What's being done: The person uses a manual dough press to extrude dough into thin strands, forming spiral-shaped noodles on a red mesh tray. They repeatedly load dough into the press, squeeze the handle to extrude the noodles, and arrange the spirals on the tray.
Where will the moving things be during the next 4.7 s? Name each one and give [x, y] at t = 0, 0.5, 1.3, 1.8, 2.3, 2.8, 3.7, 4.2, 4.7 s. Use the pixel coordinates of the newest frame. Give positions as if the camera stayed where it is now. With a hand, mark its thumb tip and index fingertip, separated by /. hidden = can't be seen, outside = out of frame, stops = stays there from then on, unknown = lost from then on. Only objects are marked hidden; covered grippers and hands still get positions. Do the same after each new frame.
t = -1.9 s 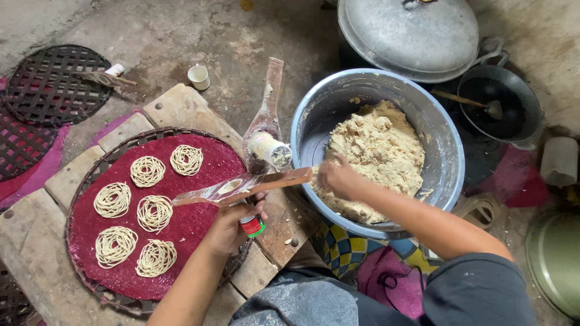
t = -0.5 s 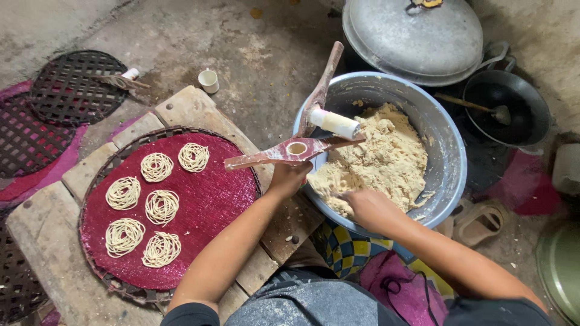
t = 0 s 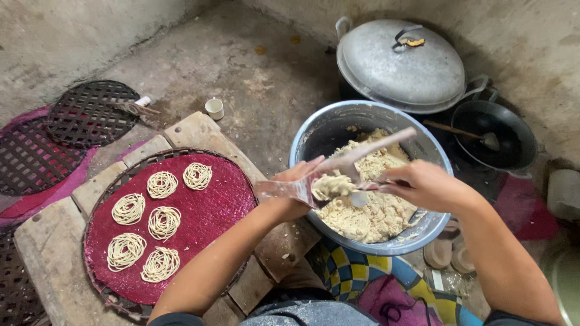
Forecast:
wooden dough press base with barrel: [304, 190] [285, 174] [302, 172] [277, 158] [245, 146] [216, 244] [195, 239] [201, 217] [166, 265]
wooden press handle with white plunger: [344, 161] [318, 145] [337, 142] [301, 115] [247, 110] [246, 190] [237, 221] [235, 196] [172, 233]
long wooden dough spatula: [381, 186] [378, 169] [368, 182] [335, 185] [341, 175] [321, 192] [246, 256] stops
round woven tray lined with red mesh: [170, 231] [170, 231] [170, 231] [170, 231] [170, 231] [170, 231] [169, 230] [184, 231] [172, 238]
left hand: [327, 190]/[327, 162] [315, 183]/[309, 150] [324, 175]/[319, 142] [301, 148]/[284, 123] [260, 152]/[239, 130] [241, 267]/[245, 235] [139, 287]/[96, 269] [105, 258]/[70, 245] [21, 303]/[44, 266]
right hand: [381, 194]/[379, 188] [384, 176]/[379, 171] [353, 184]/[352, 173] [339, 204]/[330, 186] [347, 195]/[336, 182] [255, 194]/[241, 137] [262, 270]/[241, 240] [254, 245]/[241, 211] [212, 215]/[229, 226]

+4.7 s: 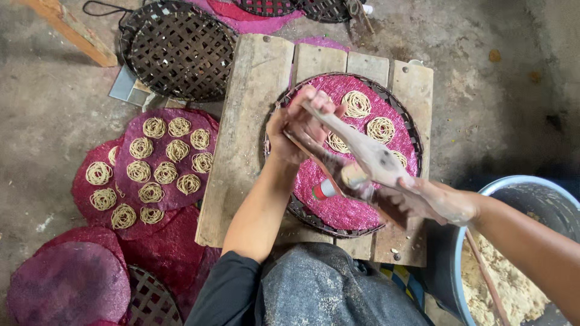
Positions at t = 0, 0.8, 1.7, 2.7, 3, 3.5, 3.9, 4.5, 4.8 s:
wooden dough press base with barrel: [349, 177] [323, 171] [339, 147] [376, 159] [371, 168] [382, 158] [396, 142] [402, 188] [410, 199]
wooden press handle with white plunger: [381, 161] [347, 160] [370, 147] [404, 151] [395, 158] [408, 151] [426, 146] [428, 187] [436, 193]
left hand: [278, 109]/[309, 99] [259, 100]/[278, 103] [316, 163]/[310, 155] [327, 83]/[347, 101] [318, 90]/[338, 105] [358, 100]/[378, 120] [344, 152]/[347, 141] [364, 110]/[381, 132] [369, 120]/[386, 142]
right hand: [405, 175]/[382, 187] [373, 176]/[374, 209] [389, 169]/[377, 174] [420, 166]/[420, 197] [415, 171]/[413, 205] [429, 166]/[413, 176] [440, 165]/[421, 171] [441, 205]/[430, 215] [451, 209]/[448, 229]

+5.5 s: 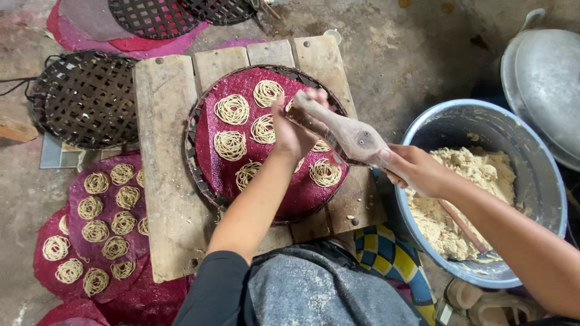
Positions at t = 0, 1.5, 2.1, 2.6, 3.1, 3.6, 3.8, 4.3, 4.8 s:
wooden dough press base with barrel: [343, 154] [300, 194] [302, 177] [303, 166] [342, 147] [345, 148] [346, 148] [349, 151] [371, 140]
wooden press handle with white plunger: [361, 140] [312, 175] [315, 161] [325, 158] [366, 147] [369, 150] [371, 150] [371, 149] [389, 138]
left hand: [282, 94]/[310, 101] [223, 144]/[245, 154] [230, 129]/[250, 140] [267, 151]/[286, 152] [289, 191]/[298, 184] [310, 188]/[308, 183] [310, 185]/[306, 181] [266, 202]/[267, 188] [67, 279]/[45, 273]
right hand: [379, 149]/[374, 156] [330, 182]/[339, 187] [337, 170]/[344, 167] [344, 170]/[343, 164] [384, 172]/[360, 164] [388, 174]/[362, 165] [391, 174]/[364, 165] [389, 172]/[362, 166] [404, 167]/[376, 168]

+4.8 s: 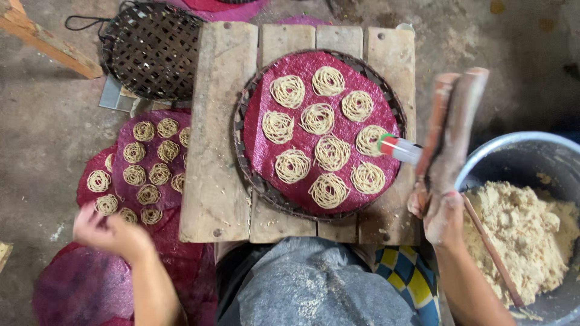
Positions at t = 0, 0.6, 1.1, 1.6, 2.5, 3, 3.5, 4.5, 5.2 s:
wooden dough press base with barrel: [428, 156] [469, 147] [435, 141] [455, 163] [321, 206] [290, 221] [360, 181] [461, 185] [388, 145]
wooden press handle with white plunger: [450, 158] [482, 159] [453, 153] [480, 175] [341, 235] [363, 277] [446, 195] [518, 155] [450, 130]
long wooden dough spatula: [491, 249] [491, 249] [491, 249] [491, 249] [491, 249] [491, 249] [491, 249] [491, 249] [485, 215]
round red mesh sheet: [181, 263] [173, 255] [154, 248] [209, 100] [318, 131] stops
left hand: [108, 215]/[92, 205] [159, 250]/[124, 238] [161, 231]/[149, 228] [235, 151]/[248, 115] [342, 232]/[344, 213] [290, 239]/[309, 213] [344, 205]/[359, 207] [463, 218]/[472, 199] [397, 174]/[405, 165]
right hand: [459, 194]/[424, 186] [484, 191]/[443, 174] [440, 191]/[414, 165] [458, 213]/[421, 176] [365, 263]/[374, 221] [394, 286]/[401, 266] [472, 192]/[485, 173] [502, 188]/[546, 190] [462, 227]/[470, 217]

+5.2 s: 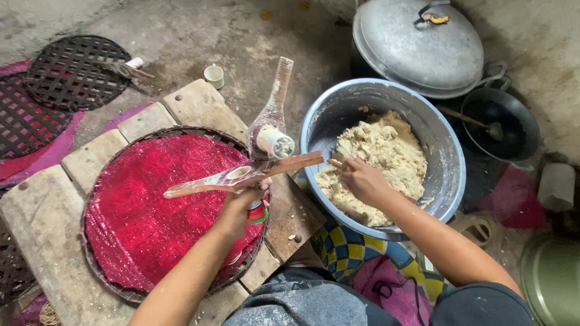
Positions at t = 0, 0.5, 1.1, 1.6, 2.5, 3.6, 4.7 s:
wooden dough press base with barrel: [237, 177] [303, 154] [313, 151] [306, 141] [317, 154] [308, 150] [316, 154]
wooden press handle with white plunger: [267, 134] [334, 117] [336, 119] [324, 107] [360, 125] [347, 119] [356, 124]
long wooden dough spatula: [343, 167] [374, 164] [348, 165] [397, 167] [406, 156] [425, 144] [427, 157]
left hand: [260, 192]/[264, 179] [322, 170]/[322, 161] [329, 166]/[327, 162] [325, 141]/[323, 114] [345, 168]/[342, 134] [337, 155]/[335, 140] [342, 165]/[338, 119]
right hand: [343, 184]/[341, 173] [364, 164]/[363, 162] [348, 178]/[352, 184] [403, 172]/[390, 170] [399, 160]/[397, 154] [415, 152]/[416, 147] [428, 166]/[421, 157]

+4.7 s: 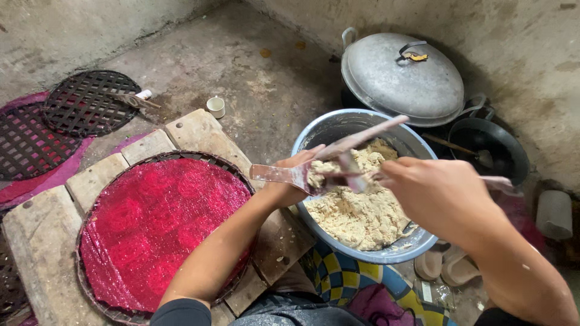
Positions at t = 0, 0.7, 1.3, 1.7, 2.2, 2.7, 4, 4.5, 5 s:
wooden dough press base with barrel: [301, 177] [301, 160] [273, 144] [260, 177] [223, 196] [183, 260] [168, 264] [158, 258] [151, 268]
wooden press handle with white plunger: [337, 149] [325, 118] [277, 103] [292, 127] [250, 146] [218, 209] [189, 221] [170, 226] [160, 236]
long wooden dough spatula: [399, 178] [344, 178] [336, 191] [378, 216] [340, 191] hidden [315, 220] stops
left hand: [326, 187]/[321, 144] [322, 156]/[310, 129] [282, 147]/[262, 119] [277, 205]/[284, 183] [241, 221]/[247, 204] [206, 285]/[209, 254] [32, 266]/[77, 218] [33, 267]/[53, 248] [29, 274]/[42, 263]
right hand: [399, 187]/[394, 178] [345, 189]/[339, 173] [341, 203]/[332, 197] [313, 163]/[322, 143] [327, 175]/[320, 159] [225, 222]/[191, 178] [228, 209]/[239, 232] [203, 219]/[221, 219] [195, 230]/[236, 237]

